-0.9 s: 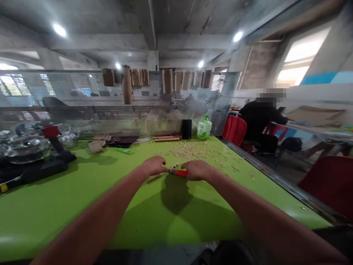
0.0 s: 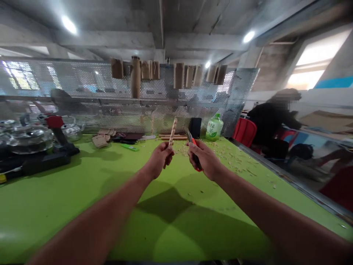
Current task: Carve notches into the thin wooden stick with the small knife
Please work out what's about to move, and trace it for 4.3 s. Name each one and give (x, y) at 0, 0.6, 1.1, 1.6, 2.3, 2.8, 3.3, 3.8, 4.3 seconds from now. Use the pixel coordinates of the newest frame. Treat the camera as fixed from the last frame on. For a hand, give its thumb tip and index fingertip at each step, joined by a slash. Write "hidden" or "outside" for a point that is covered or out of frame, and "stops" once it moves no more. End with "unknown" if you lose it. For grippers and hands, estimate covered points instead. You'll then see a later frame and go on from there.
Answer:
notched thin wooden stick: (172, 137) (178, 138) (179, 138) (181, 138) stops
small red-handled utility knife: (194, 149) (189, 153) stops
left hand: (173, 148)/(173, 146) (180, 151)/(179, 152) (178, 150)/(179, 150) (178, 151)/(180, 150) (183, 152)/(178, 153) (183, 152)/(180, 150) stops
right hand: (189, 143)/(188, 149) (185, 157)/(185, 154) (185, 158)/(187, 160) (185, 159)/(190, 163) (184, 158)/(188, 161) (184, 159)/(190, 164) (184, 158)/(190, 161) (184, 160)/(190, 165) (183, 159)/(190, 162)

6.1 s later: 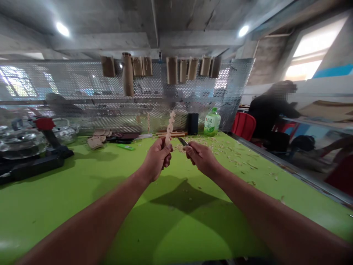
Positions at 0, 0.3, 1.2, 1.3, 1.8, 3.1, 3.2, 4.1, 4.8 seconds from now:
notched thin wooden stick: (169, 132) (174, 133) (177, 136) (178, 137) (178, 137) (179, 138) (179, 138) (181, 137) (181, 136)
left hand: (174, 145)/(172, 140) (177, 146)/(176, 147) (180, 147)/(177, 150) (180, 148)/(177, 150) (179, 149)/(177, 152) (178, 149)/(176, 152) (178, 148)/(176, 152) (178, 149)/(177, 155) (178, 148)/(175, 157)

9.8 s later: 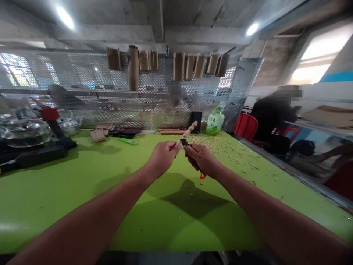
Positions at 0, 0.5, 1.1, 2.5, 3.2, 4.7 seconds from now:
left hand: (182, 145)/(176, 156) (178, 142)/(177, 144) (183, 143)/(184, 144) (184, 145)/(179, 148) (180, 142)/(176, 146) (182, 143)/(175, 146)

